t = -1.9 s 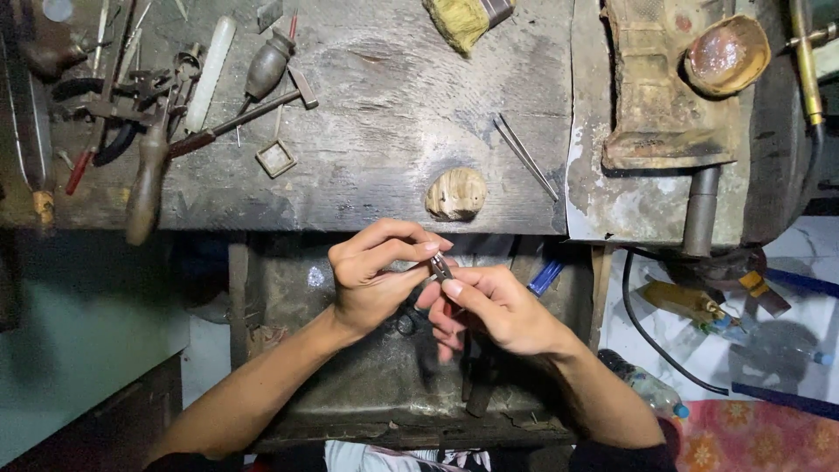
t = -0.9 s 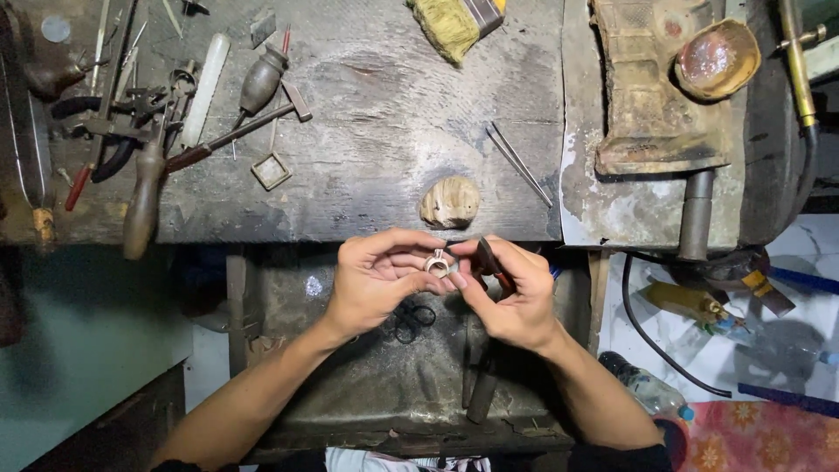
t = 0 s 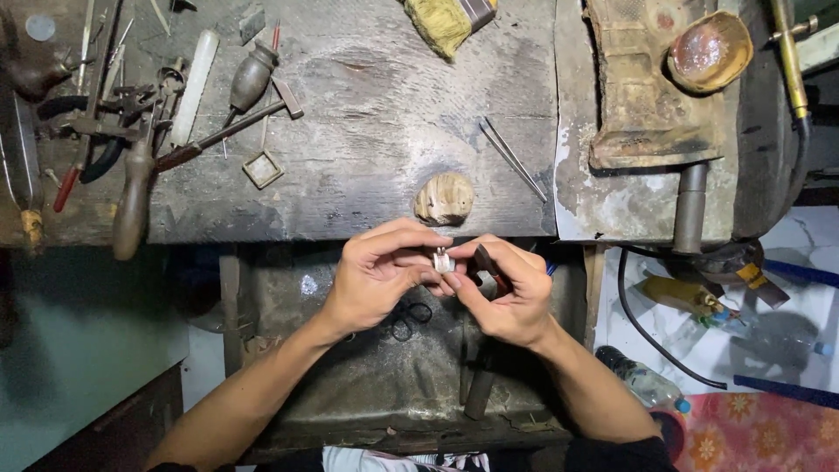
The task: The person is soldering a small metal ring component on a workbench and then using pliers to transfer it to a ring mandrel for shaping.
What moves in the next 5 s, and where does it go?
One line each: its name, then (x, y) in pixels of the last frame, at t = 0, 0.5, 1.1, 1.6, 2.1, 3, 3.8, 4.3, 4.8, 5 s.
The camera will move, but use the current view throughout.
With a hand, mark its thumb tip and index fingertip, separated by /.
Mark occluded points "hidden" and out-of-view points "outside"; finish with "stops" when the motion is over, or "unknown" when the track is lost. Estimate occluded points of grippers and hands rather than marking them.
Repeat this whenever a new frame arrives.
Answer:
small silver ring: (443, 262) (435, 252) (427, 247) (443, 269) (497, 250) (638, 154) stops
red-handled pliers: (490, 267) (494, 269) (412, 113) stops
brass gas torch with hose: (788, 55) (788, 55) (788, 55) (788, 55) (788, 55) (820, 46) outside outside (785, 306) (761, 271)
left hand: (435, 267)/(443, 238) (435, 261)/(428, 218) (422, 256)/(422, 234) (427, 273)/(436, 233) (439, 288)/(449, 244) (452, 295)/(455, 248) (525, 345)/(540, 297) (778, 420)/(755, 412) (720, 351)/(742, 360) (717, 323)/(741, 338)
right hand: (449, 268)/(451, 255) (471, 265)/(458, 246) (411, 127)/(395, 92) (454, 266)/(444, 246) (523, 251)/(521, 246) (785, 124)/(796, 108) outside (803, 446)/(801, 428) (721, 365)/(713, 375) (772, 383)/(752, 370)

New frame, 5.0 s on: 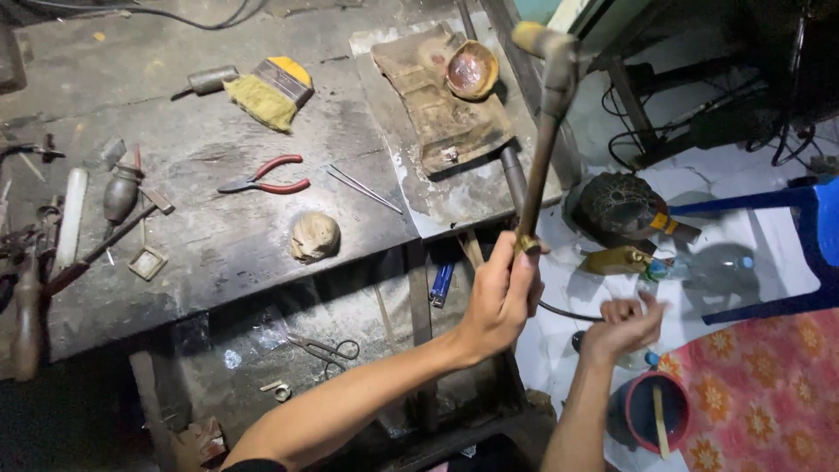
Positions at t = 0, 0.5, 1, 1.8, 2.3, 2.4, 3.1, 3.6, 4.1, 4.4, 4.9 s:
brass gas torch with hose: (532, 203) (557, 162) (546, 160) (524, 167) (517, 186) (519, 189) (573, 221) (553, 225) (491, 248) (528, 276) (527, 267)
blue lighter: (442, 285) (442, 285) (442, 285) (442, 285) (442, 285) (442, 285) (442, 285) (504, 318) (603, 372) (570, 244) (514, 185)
left hand: (522, 253)/(546, 258) (540, 214)/(561, 222) (543, 208)/(561, 217) (530, 217)/(543, 228) (548, 229)/(543, 249) (548, 232)/(552, 247) (547, 273)/(564, 256) (531, 283)/(541, 243) (506, 304)/(482, 256) (531, 340)/(533, 306) (531, 339)/(529, 306)
right hand: (658, 298)/(643, 294) (558, 266)/(545, 278) (538, 273)/(538, 264) (533, 270)/(539, 273) (538, 281)/(539, 288) (551, 286)/(558, 287) (458, 306)/(439, 276) (453, 347)/(457, 344) (586, 371)/(575, 352) (563, 231)/(558, 230) (495, 171)/(510, 173)

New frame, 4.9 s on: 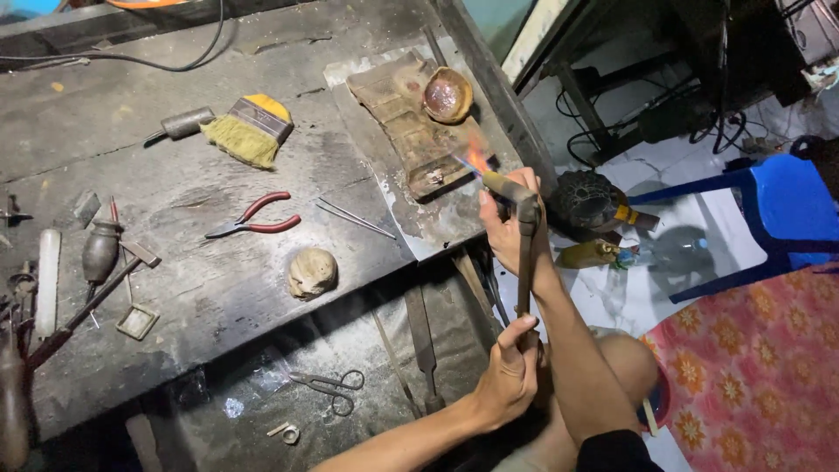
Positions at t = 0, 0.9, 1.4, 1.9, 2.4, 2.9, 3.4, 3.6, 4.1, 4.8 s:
brass gas torch with hose: (524, 282) (505, 283) (512, 275) (499, 279) stops
blue lighter: (502, 206) (457, 322) (454, 344) stops
left hand: (532, 348)/(529, 318) (527, 339)/(514, 313) (523, 355)/(504, 299) (361, 350)/(392, 318) (371, 345)/(353, 354) (340, 348)/(358, 343) (334, 346)/(376, 327) (322, 351)/(376, 327) (319, 348)/(378, 324) (320, 346)/(386, 315)
right hand: (483, 194)/(496, 194) (487, 298)/(473, 277) (520, 315)/(525, 304) (513, 317)/(522, 308) stops

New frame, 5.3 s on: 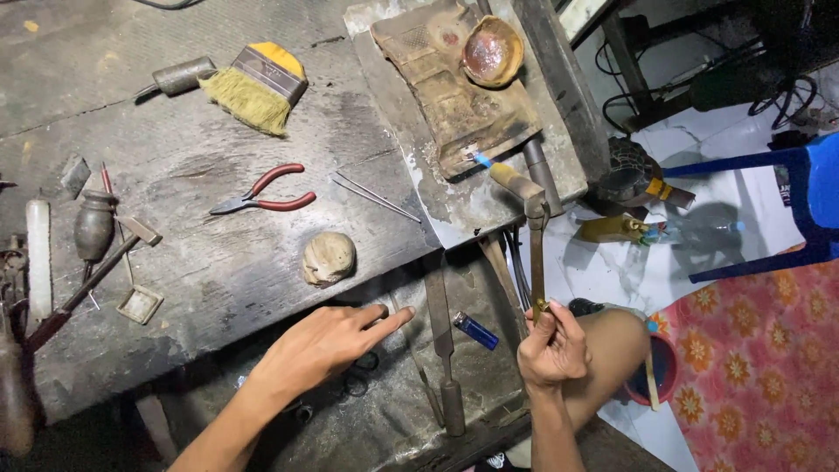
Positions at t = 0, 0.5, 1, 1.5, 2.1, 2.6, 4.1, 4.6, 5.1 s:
left hand: (338, 331)/(406, 309) (346, 330)/(406, 309) (342, 328)/(406, 308) (342, 329)/(406, 307) (339, 326)/(404, 304) (338, 326)/(403, 305) (334, 325)/(403, 304) (362, 324)/(368, 335) (387, 338)/(368, 339)

